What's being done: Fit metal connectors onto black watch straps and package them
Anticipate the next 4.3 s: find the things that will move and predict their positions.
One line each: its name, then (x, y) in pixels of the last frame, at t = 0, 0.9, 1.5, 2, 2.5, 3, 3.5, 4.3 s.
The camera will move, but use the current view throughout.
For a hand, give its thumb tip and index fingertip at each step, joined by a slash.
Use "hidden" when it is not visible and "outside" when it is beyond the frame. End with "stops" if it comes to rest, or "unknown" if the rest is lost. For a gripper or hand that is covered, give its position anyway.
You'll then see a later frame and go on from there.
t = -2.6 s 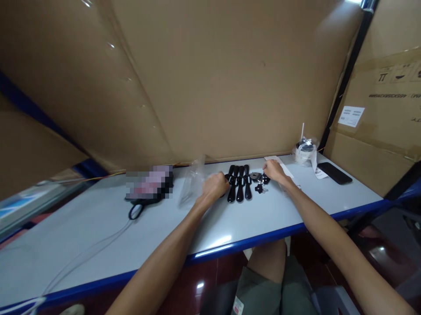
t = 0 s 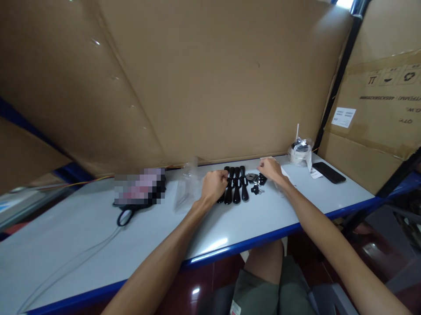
black watch strap: (224, 185) (225, 185) (223, 181) (215, 174) stops
black watch strap: (229, 186) (229, 186) (230, 183) (224, 175) stops
black watch strap: (236, 185) (236, 185) (236, 184) (231, 176) stops
black watch strap: (244, 183) (244, 183) (244, 182) (239, 174) stops
left hand: (222, 180)/(226, 184) (224, 176)/(229, 177) (244, 187)/(244, 177) (239, 178)/(239, 170) (237, 181)/(238, 174) (238, 179)/(236, 170) (238, 180)/(237, 172) (240, 182)/(238, 172)
right hand: (258, 168)/(259, 169) (252, 177)/(252, 173) (261, 159)/(260, 159) (273, 154)/(270, 155) (270, 171)/(273, 166) (274, 169)/(275, 165) (269, 169)/(274, 166) unknown

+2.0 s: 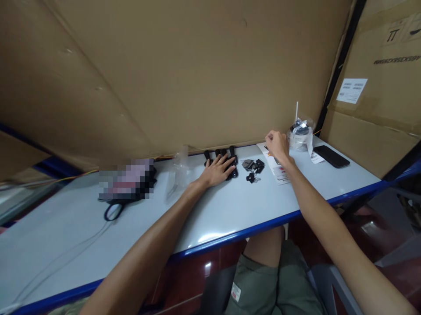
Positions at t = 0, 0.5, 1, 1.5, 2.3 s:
right hand: (269, 138)/(267, 139) (268, 157)/(270, 152) (272, 155)/(272, 151) (266, 155)/(272, 151) unknown

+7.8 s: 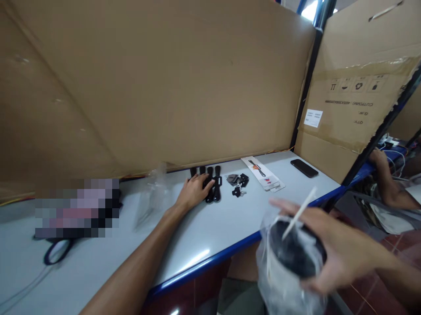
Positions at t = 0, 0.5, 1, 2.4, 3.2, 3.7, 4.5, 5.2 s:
black watch strap: (194, 180) (194, 180) (194, 180) (194, 180) (194, 180) (194, 180) (186, 186) (187, 183)
bagged drink cup with straw: (293, 262) (274, 150) stops
left hand: (212, 181)/(210, 176) (212, 181)/(211, 176) (212, 181)/(210, 176) (207, 180)/(203, 179) (204, 182)/(195, 179) (217, 184)/(211, 184) (213, 185)/(209, 184) (213, 185)/(211, 191)
right hand: (292, 275)/(269, 199) (269, 146)/(278, 131) (266, 150)/(277, 140) (249, 171)/(256, 165) (252, 168)/(257, 164) (245, 164)/(247, 164) (230, 179)/(235, 175) (231, 182)/(234, 175)

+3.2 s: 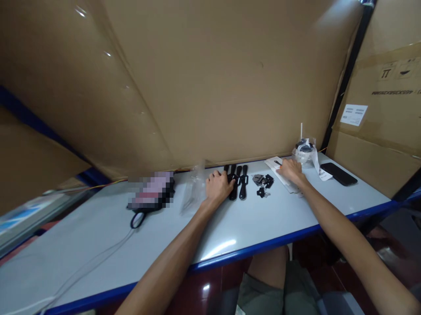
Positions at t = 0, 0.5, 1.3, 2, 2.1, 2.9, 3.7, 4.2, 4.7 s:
black watch strap: (226, 178) (226, 178) (218, 182) stops
small metal connector plate: hidden hidden hidden (256, 177) (256, 178) (255, 172) (245, 175) stops
left hand: (233, 179)/(226, 175) (244, 183)/(239, 182) (240, 183)/(237, 181) (240, 183)/(239, 188) (240, 182)/(239, 190) (245, 171)/(243, 180) (248, 177)/(246, 186) stops
right hand: (278, 169)/(283, 165) (271, 165)/(273, 165) (255, 178)/(261, 176) (256, 182)/(260, 175) (257, 180)/(260, 176) (254, 167)/(258, 172) (250, 177)/(252, 181) stops

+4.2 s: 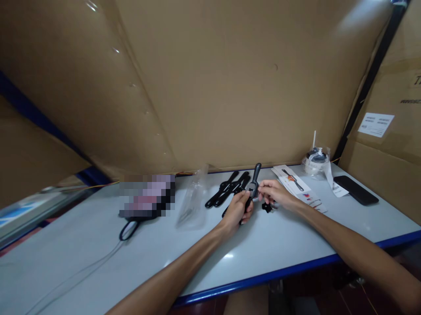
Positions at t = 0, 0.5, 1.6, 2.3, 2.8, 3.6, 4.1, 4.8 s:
small black connector piece: hidden hidden hidden hidden (269, 187) (255, 192) stops
right hand: (258, 189)/(259, 194) (258, 186)/(259, 193) (261, 187)/(259, 187) (264, 177)/(266, 179) (266, 186)/(271, 185) (254, 188)/(258, 187) (260, 179)/(260, 182) (253, 187)/(258, 192)

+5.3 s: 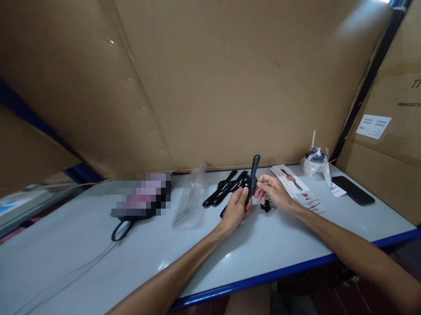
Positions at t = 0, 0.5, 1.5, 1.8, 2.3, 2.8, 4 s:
black watch strap: (251, 185) (251, 186) (248, 189) (250, 190) (248, 187) (251, 191) (251, 198)
small black connector piece: (251, 183) (251, 184) (249, 186) (251, 187) (249, 184) (251, 190) (251, 195)
right hand: (253, 183)/(257, 187) (253, 184)/(257, 189) (270, 182)/(271, 182) (271, 181)/(271, 182) (272, 173)/(268, 170) (253, 183)/(254, 185) (253, 189)/(251, 190)

